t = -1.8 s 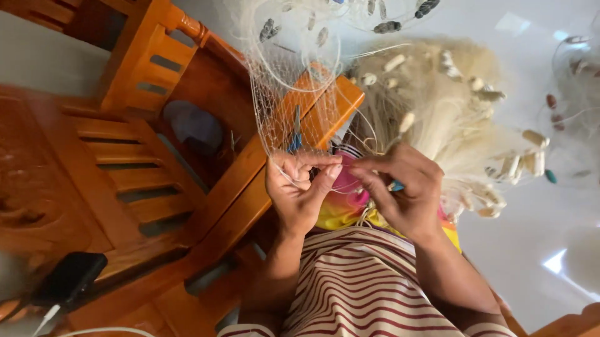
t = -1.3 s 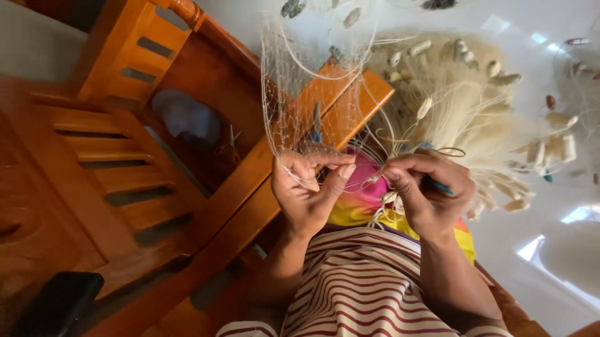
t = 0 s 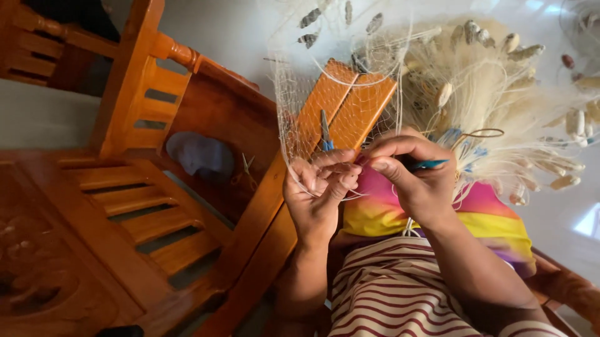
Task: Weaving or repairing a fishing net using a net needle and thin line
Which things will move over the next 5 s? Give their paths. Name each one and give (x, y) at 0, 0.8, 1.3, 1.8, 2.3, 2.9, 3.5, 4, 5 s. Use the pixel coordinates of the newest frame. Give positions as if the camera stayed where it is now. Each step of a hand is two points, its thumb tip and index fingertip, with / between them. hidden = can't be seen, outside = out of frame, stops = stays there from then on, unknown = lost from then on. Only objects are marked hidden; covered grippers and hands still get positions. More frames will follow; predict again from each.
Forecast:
blue net needle: (427, 165) (425, 190) (388, 167) (400, 165) (385, 162) (346, 215) (362, 187) (365, 166) (378, 237)
clear fishing net with dark sinkers: (333, 75) (331, 69) (326, 71) (344, 58) (317, 70) (322, 63) (285, 67) (293, 72) (323, 77)
left hand: (353, 177)/(318, 184) (351, 179)/(322, 196) (345, 177)/(312, 190) (359, 174)/(316, 179) (354, 172)/(316, 177) (348, 163)/(321, 184) (346, 171)/(307, 172) (338, 161)/(307, 170) (361, 172)/(329, 186)
right hand: (369, 163)/(372, 158) (382, 184)/(392, 166) (386, 169)/(382, 151) (395, 163)/(393, 154) (383, 158)/(384, 150) (384, 189)/(396, 184) (366, 189)/(371, 156) (365, 176)/(360, 153) (375, 217)/(363, 207)

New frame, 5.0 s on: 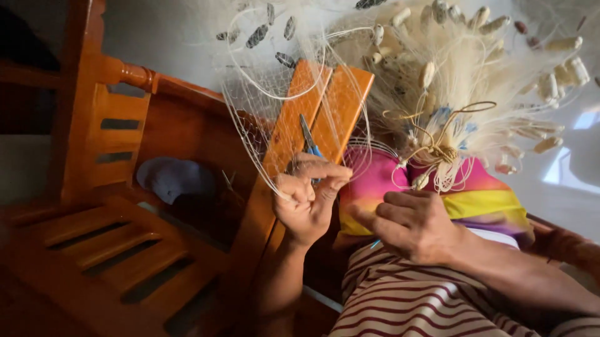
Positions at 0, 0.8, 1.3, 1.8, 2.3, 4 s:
blue net needle: (379, 242) (394, 154) (398, 153) (431, 179) (366, 207) (386, 209)
clear fishing net with dark sinkers: (286, 80) (309, 78) (335, 69) (319, 64) (317, 73) (296, 67)
left hand: (347, 176)/(316, 197) (328, 181)/(323, 172) (339, 188)/(326, 180) (343, 167)/(316, 173) (324, 174)/(304, 181) (326, 175)/(308, 180)
right hand: (371, 221)/(356, 212) (368, 162)/(366, 160) (371, 157)/(369, 156) (393, 181)/(399, 150) (356, 217)/(352, 192) (379, 215)/(383, 171)

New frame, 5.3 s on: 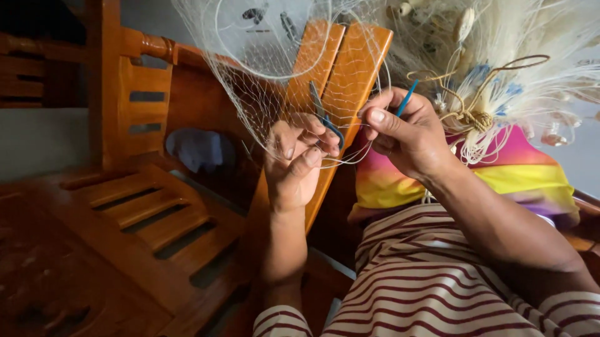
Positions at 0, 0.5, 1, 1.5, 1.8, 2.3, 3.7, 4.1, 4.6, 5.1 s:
blue net needle: (403, 105) (396, 114) (422, 145) (374, 212) (363, 228) (415, 141) (379, 106) (381, 161) (339, 114) (390, 83)
clear fishing net with dark sinkers: (281, 56) (290, 56) (282, 53) (272, 55) (266, 55) (257, 64) (278, 51) (260, 53) (252, 57) (229, 70)
left hand: (316, 154)/(291, 156) (306, 146)/(287, 148) (322, 164)/(287, 161) (321, 157)/(279, 163) (303, 156)/(276, 166) (288, 153)/(274, 157) (323, 146)/(305, 135) (303, 154)/(282, 155) (324, 160)/(290, 155) (279, 154)/(250, 159)
right hand: (375, 112)/(369, 109) (366, 124)/(361, 118) (383, 174)/(362, 169) (375, 207)/(348, 193) (374, 214)/(340, 199) (378, 146)/(368, 143) (349, 121)/(349, 98) (376, 191)/(369, 151) (330, 130)/(307, 130) (413, 73)/(373, 88)

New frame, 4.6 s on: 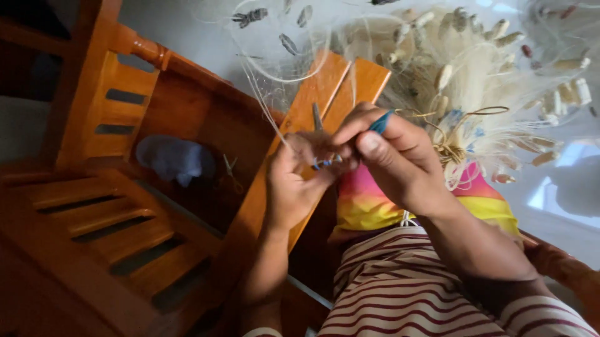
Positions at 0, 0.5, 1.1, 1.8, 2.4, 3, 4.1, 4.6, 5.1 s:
blue net needle: (377, 125) (422, 104) (388, 128) (408, 194) (473, 184) (462, 107) hidden hidden (533, 73)
clear fishing net with dark sinkers: (291, 61) (263, 70) (277, 78) (312, 87) (337, 69) (312, 95) (279, 91) (271, 46) (297, 27)
cream net bundle with white floats: (464, 89) (464, 89) (464, 89) (464, 89) (464, 89) (445, 112) (446, 146) (442, 161) (435, 127)
left hand: (338, 172)/(306, 163) (299, 160)/(267, 163) (338, 173)/(296, 179) (345, 186)/(303, 177) (377, 179)/(332, 176) (329, 156)/(304, 170) (291, 135)/(268, 141) (285, 113)/(260, 130) (297, 131)/(275, 139)
right hand: (366, 139)/(341, 137) (441, 98)/(408, 106) (435, 119)/(370, 140) (374, 192)/(382, 185) (407, 178)/(429, 168) (455, 118)/(462, 108) (371, 171)/(381, 169) (415, 170)/(397, 159) (505, 88)/(517, 71)

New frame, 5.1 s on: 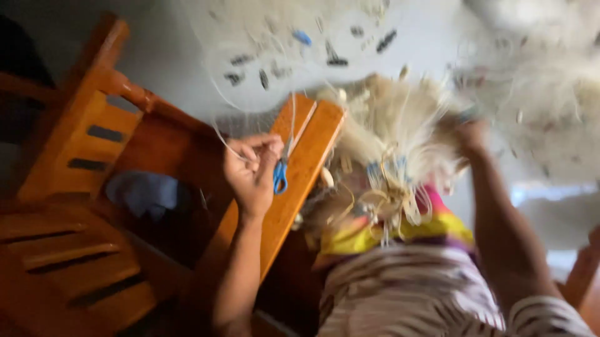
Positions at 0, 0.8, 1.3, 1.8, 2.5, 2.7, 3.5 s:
blue net needle: (464, 117) (413, 125) (339, 137) (324, 143) (360, 163) (379, 165) (397, 155)
clear fishing net with dark sinkers: (277, 66) (245, 72) (208, 43) (231, 34) (242, 42) (247, 40) (275, 46)
left hand: (275, 150)/(255, 157) (282, 147)/(262, 156) (228, 144)/(170, 127) (328, 174)/(328, 149) (303, 172)/(301, 160) (296, 174)/(295, 165) (287, 158)/(288, 154)
right hand: (445, 128)/(453, 116) (469, 165)/(472, 163) (329, 139)/(338, 136) (335, 142)/(329, 140) (323, 174)/(319, 161) (336, 163)/(334, 156) (345, 148)/(347, 138)

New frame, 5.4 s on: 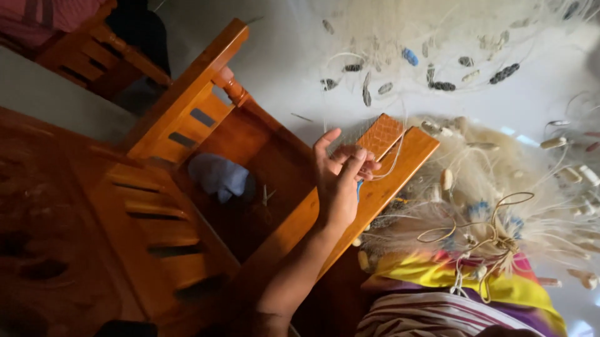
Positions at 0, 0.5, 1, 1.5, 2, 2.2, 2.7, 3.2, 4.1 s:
blue net needle: hidden hidden hidden (441, 168) (455, 176) (457, 180) (476, 182) (468, 199) (451, 199)
clear fishing net with dark sinkers: (384, 75) (373, 73) (370, 72) (385, 77) (390, 92) (385, 97) (402, 103) (404, 108) (402, 104)
left hand: (362, 152)/(339, 133) (353, 160)/(326, 142) (355, 160)/(327, 140) (370, 168)/(341, 142) (378, 172)/(347, 145) (386, 179)/(376, 154) (390, 183)/(373, 178) (401, 191)/(382, 184) (397, 187)/(380, 182)

